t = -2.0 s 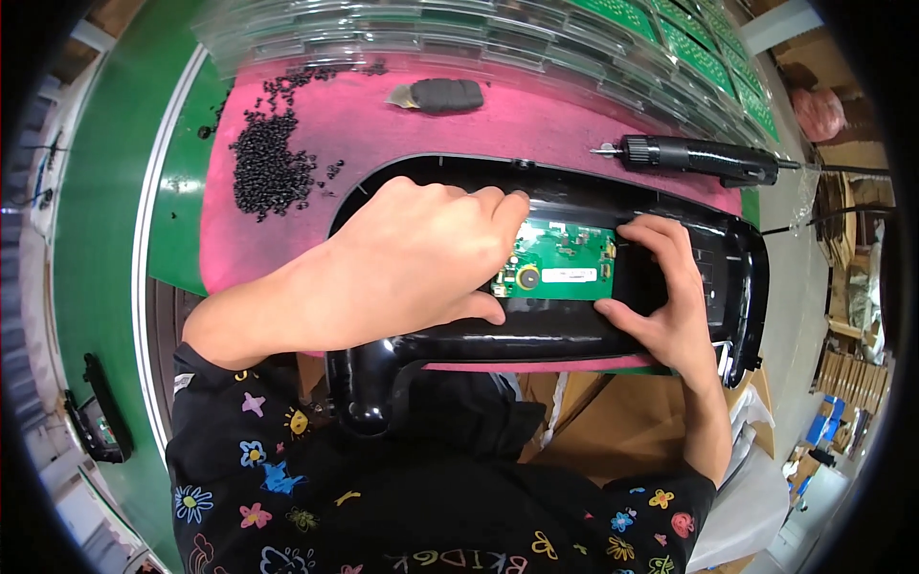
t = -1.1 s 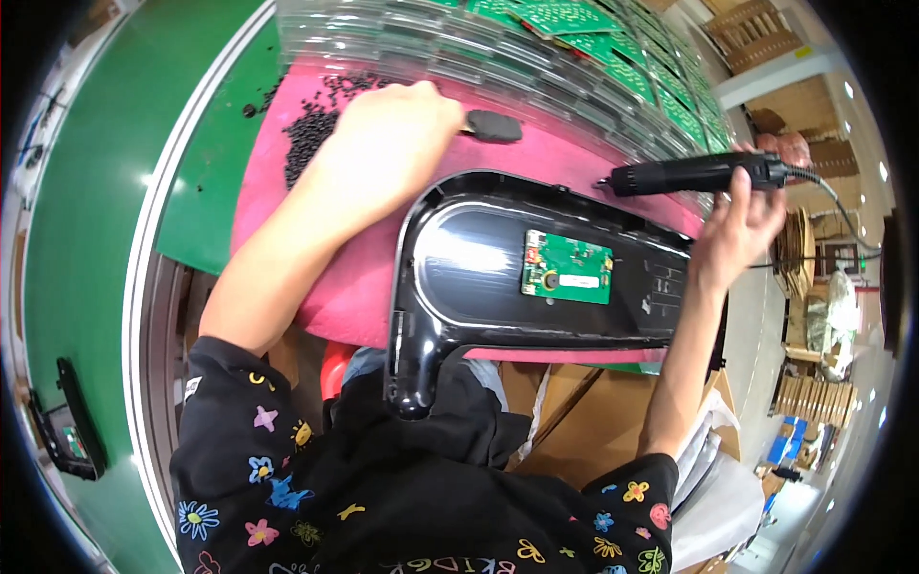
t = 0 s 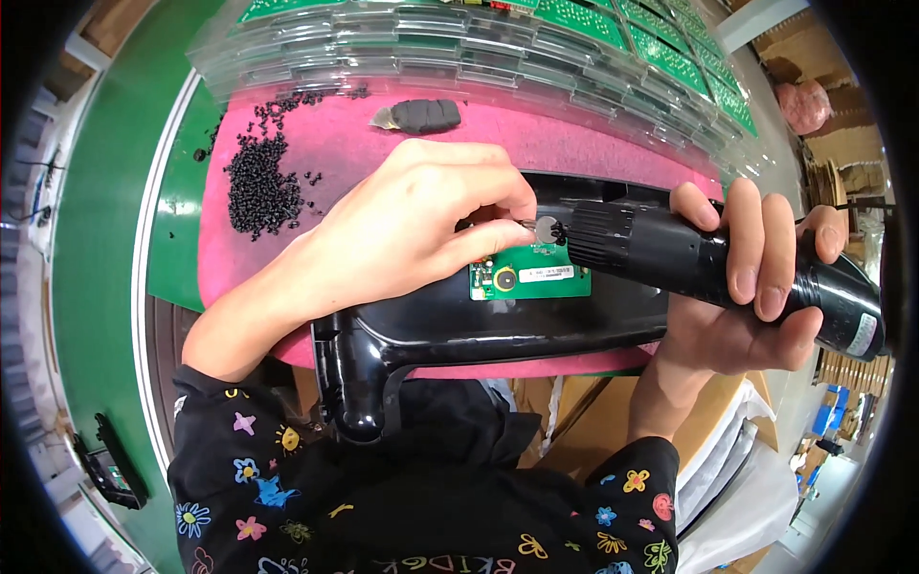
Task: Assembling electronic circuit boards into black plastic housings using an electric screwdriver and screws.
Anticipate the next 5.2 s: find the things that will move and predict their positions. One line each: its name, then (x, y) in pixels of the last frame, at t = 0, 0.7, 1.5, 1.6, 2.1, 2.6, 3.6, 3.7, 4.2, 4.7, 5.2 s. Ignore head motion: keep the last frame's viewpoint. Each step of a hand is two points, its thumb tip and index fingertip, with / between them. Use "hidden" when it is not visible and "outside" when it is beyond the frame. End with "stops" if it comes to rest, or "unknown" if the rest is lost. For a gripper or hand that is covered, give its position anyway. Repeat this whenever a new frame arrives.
black electric screwdriver: (711, 264) (714, 284) (691, 290) (690, 289) (684, 287) (688, 286) (703, 292) (709, 288) (725, 256) (705, 228) (699, 254)
left hand: (510, 229)/(511, 211) (508, 235)/(517, 222) (513, 265)/(521, 243) (510, 264)/(518, 243) (508, 263)/(507, 244) (506, 257)/(505, 240) (510, 253)/(540, 230) (507, 247)/(539, 224) (473, 253)/(531, 243) (446, 252)/(499, 242) (464, 251)/(513, 239)
right hand: (812, 350)/(831, 252) (823, 360)/(821, 259) (797, 402)/(818, 298) (797, 401)/(818, 298) (790, 406)/(812, 298) (797, 411)/(821, 300) (814, 393)/(831, 307) (815, 390)/(831, 304) (779, 277)/(761, 194) (734, 208)/(709, 162) (804, 280)/(773, 208)

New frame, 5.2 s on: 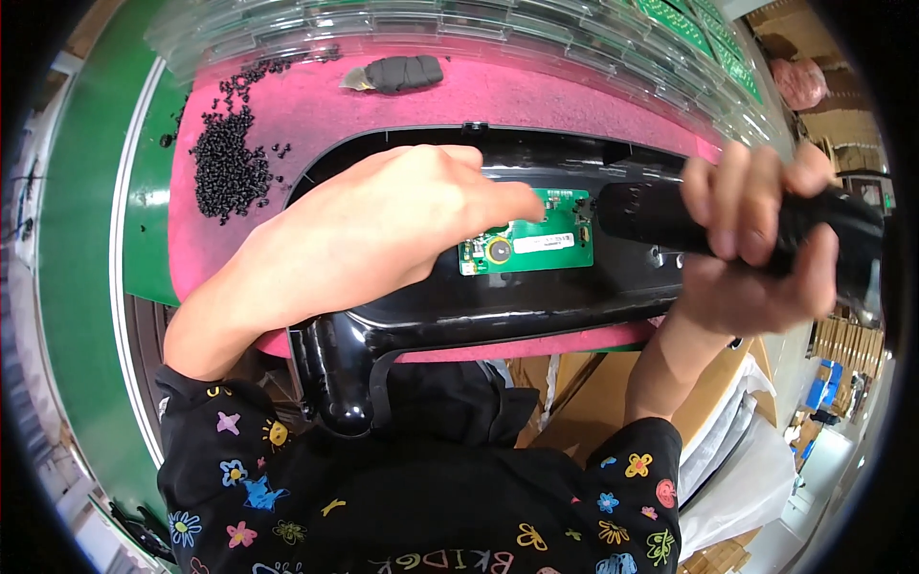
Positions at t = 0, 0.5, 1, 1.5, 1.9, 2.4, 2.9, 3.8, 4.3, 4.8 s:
black electric screwdriver: (732, 225) (715, 255) (713, 258) (710, 268) (684, 250) (645, 172) (680, 213) (714, 247) (679, 271) (637, 340)
left hand: (449, 221)/(503, 205) (529, 255)/(551, 204) (524, 254)/(557, 199) (517, 239)/(519, 211) (488, 85)/(474, 98) (486, 105)/(472, 81) (474, 164)/(463, 133) (494, 215)/(519, 179) (507, 116)/(482, 109) (508, 154)/(507, 141)
right hand: (832, 261)/(801, 177) (847, 334)/(846, 246) (837, 360)/(845, 258) (830, 389)/(845, 279) (767, 332)/(763, 207) (591, 209)/(580, 91) (749, 235)/(700, 98) (850, 328)/(843, 225) (754, 313)/(710, 174) (560, 461)/(570, 274)

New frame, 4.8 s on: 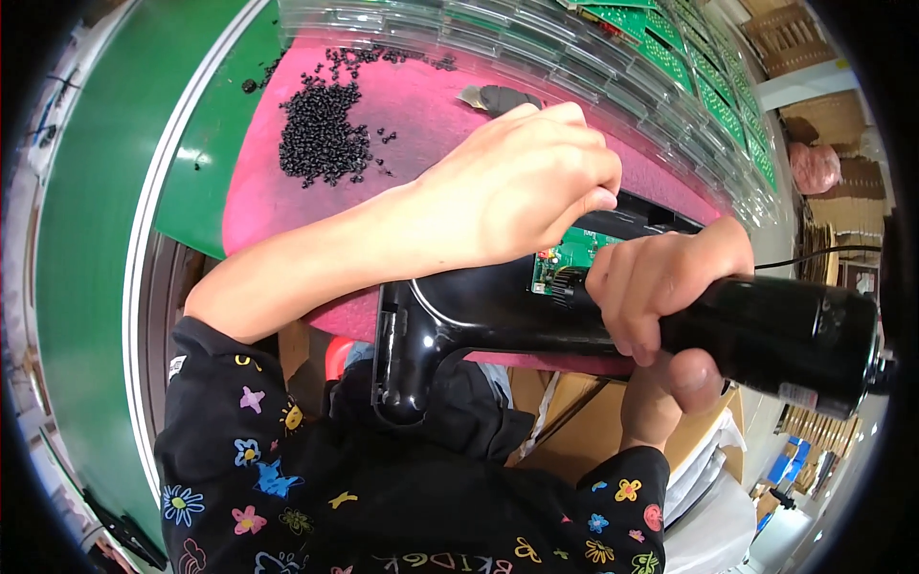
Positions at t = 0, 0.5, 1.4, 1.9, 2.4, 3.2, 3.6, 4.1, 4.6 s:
black electric screwdriver: (718, 323) (738, 300) (736, 318) (741, 322) (765, 292) (754, 315) (768, 295) (735, 197) (728, 208)
black plastic housing: (553, 298) (553, 298) (553, 298) (553, 298) (553, 298) (553, 298) (553, 298) (553, 298) (584, 264)
left hand: (599, 199)/(599, 187) (594, 231)/(602, 216) (584, 271)/(585, 240) (567, 291)/(600, 250) (510, 287)/(593, 241) (514, 286)/(590, 245) (518, 285)/(590, 241) (543, 194)/(564, 158) (525, 175)/(518, 160)
right hand: (668, 404)/(679, 285) (802, 352)/(792, 271) (820, 406)/(834, 332) (826, 403)/(836, 328) (779, 317)/(765, 250) (741, 401)/(749, 319) (752, 370)/(749, 301) (783, 211)/(776, 199) unknown

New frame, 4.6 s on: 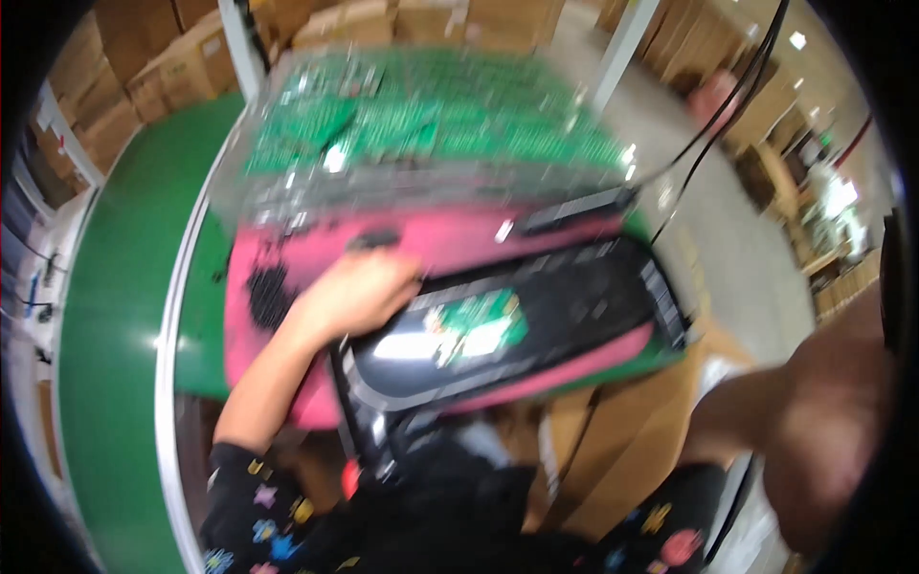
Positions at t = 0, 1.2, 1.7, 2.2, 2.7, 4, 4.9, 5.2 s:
black plastic housing: (488, 330) (105, 329) (104, 380) hidden hidden (117, 470) stops
green circuit board: (477, 326) (104, 349) (111, 389) hidden hidden (136, 497) stops
black plastic housing: hidden hidden hidden (692, 479) (699, 491) (540, 387) (489, 350) (484, 349)
left hand: (411, 291)/(404, 283) (130, 427)/(123, 404) (106, 418)/(114, 405) (362, 414)/(376, 415) (412, 416)/(423, 411) (470, 400)/(458, 325) (421, 292)/(409, 282) (416, 291)/(405, 280)
right hand: (732, 258)/(805, 151) (740, 452)/(789, 395) outside (726, 398)/(746, 378) (699, 461)/(710, 455) (600, 329)/(580, 306) (457, 108)/(444, 99) (450, 120)/(440, 111)

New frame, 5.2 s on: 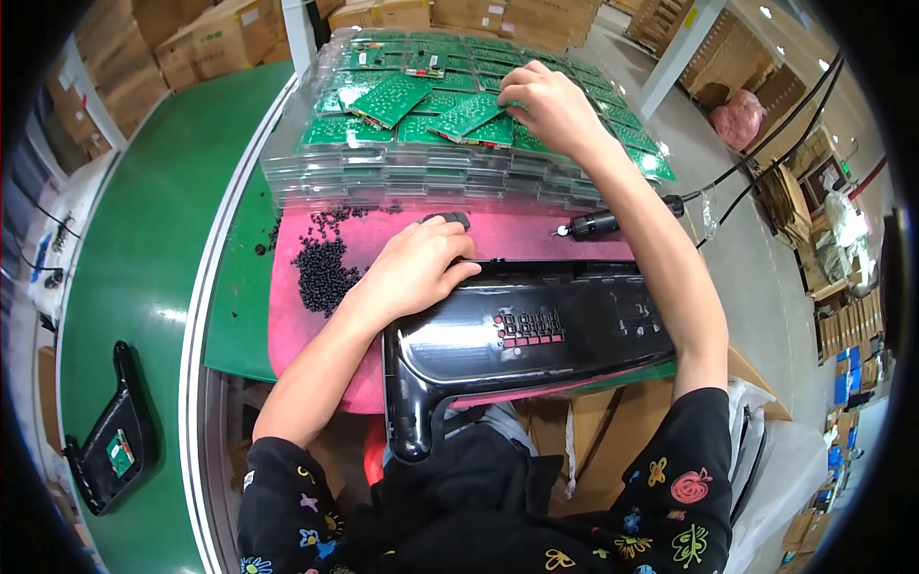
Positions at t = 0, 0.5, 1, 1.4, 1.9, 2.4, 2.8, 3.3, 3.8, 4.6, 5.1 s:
black electric screwdriver: (610, 221) (610, 221) (610, 221) (610, 221) (610, 221) (610, 221) (610, 221) (610, 221) (610, 221) (631, 190) (639, 298)
green circuit board: (470, 115) (510, 157) (555, 312) (538, 382) (525, 339) (520, 328) stops
left hand: (474, 270)/(463, 258) (470, 230)/(433, 133) (503, 342)/(523, 262) (490, 401)/(521, 332) (486, 369)/(492, 306) (471, 361)/(484, 299) unknown
right hand: (515, 109)/(507, 99) (569, 136)/(562, 131) (601, 290)/(601, 284) (585, 380)/(594, 362) (574, 372)/(574, 313) (565, 348)/(573, 302) (565, 348)/(573, 303) (566, 347)/(573, 302) (620, 295)/(626, 250) (647, 173)/(640, 155) (728, 335)/(702, 240)

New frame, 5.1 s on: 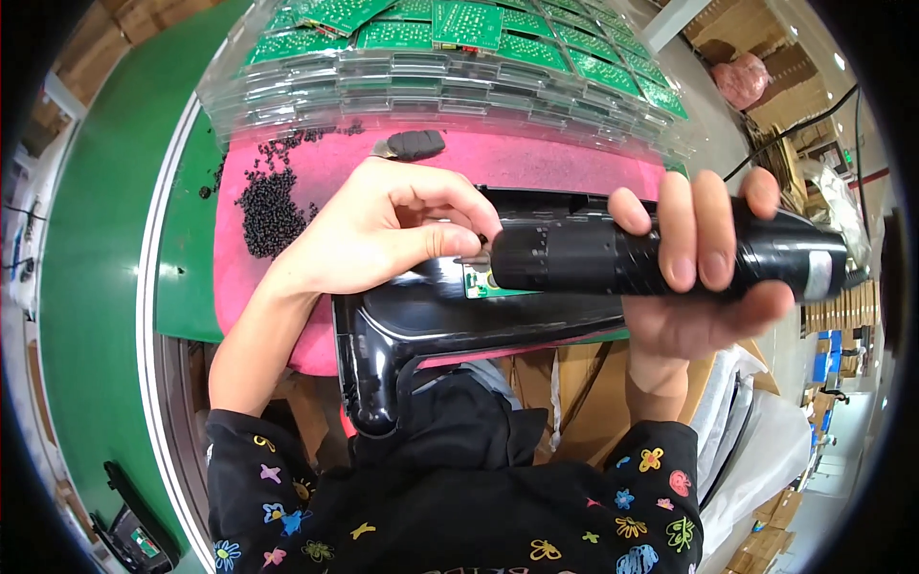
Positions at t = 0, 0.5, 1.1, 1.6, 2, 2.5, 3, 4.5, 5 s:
black electric screwdriver: (668, 255) (681, 278) (674, 272) (692, 222) (681, 215) (670, 196) (667, 185) (635, 201) (623, 198)
left hand: (469, 246)/(483, 233) (470, 240)/(473, 224) (476, 256)/(487, 235) (471, 272)/(440, 258) (466, 270)/(466, 256) (460, 288)/(461, 274) (453, 286)/(449, 274) (467, 191)/(450, 192) (455, 202)/(449, 197)
right hand: (789, 335)/(768, 196) (784, 411)/(809, 284) (758, 395)/(785, 260) (720, 197)/(691, 169) (703, 189)/(670, 164) (681, 193)/(644, 161) (657, 181)/(618, 150) (678, 178)/(600, 145) (661, 180)/(586, 146)

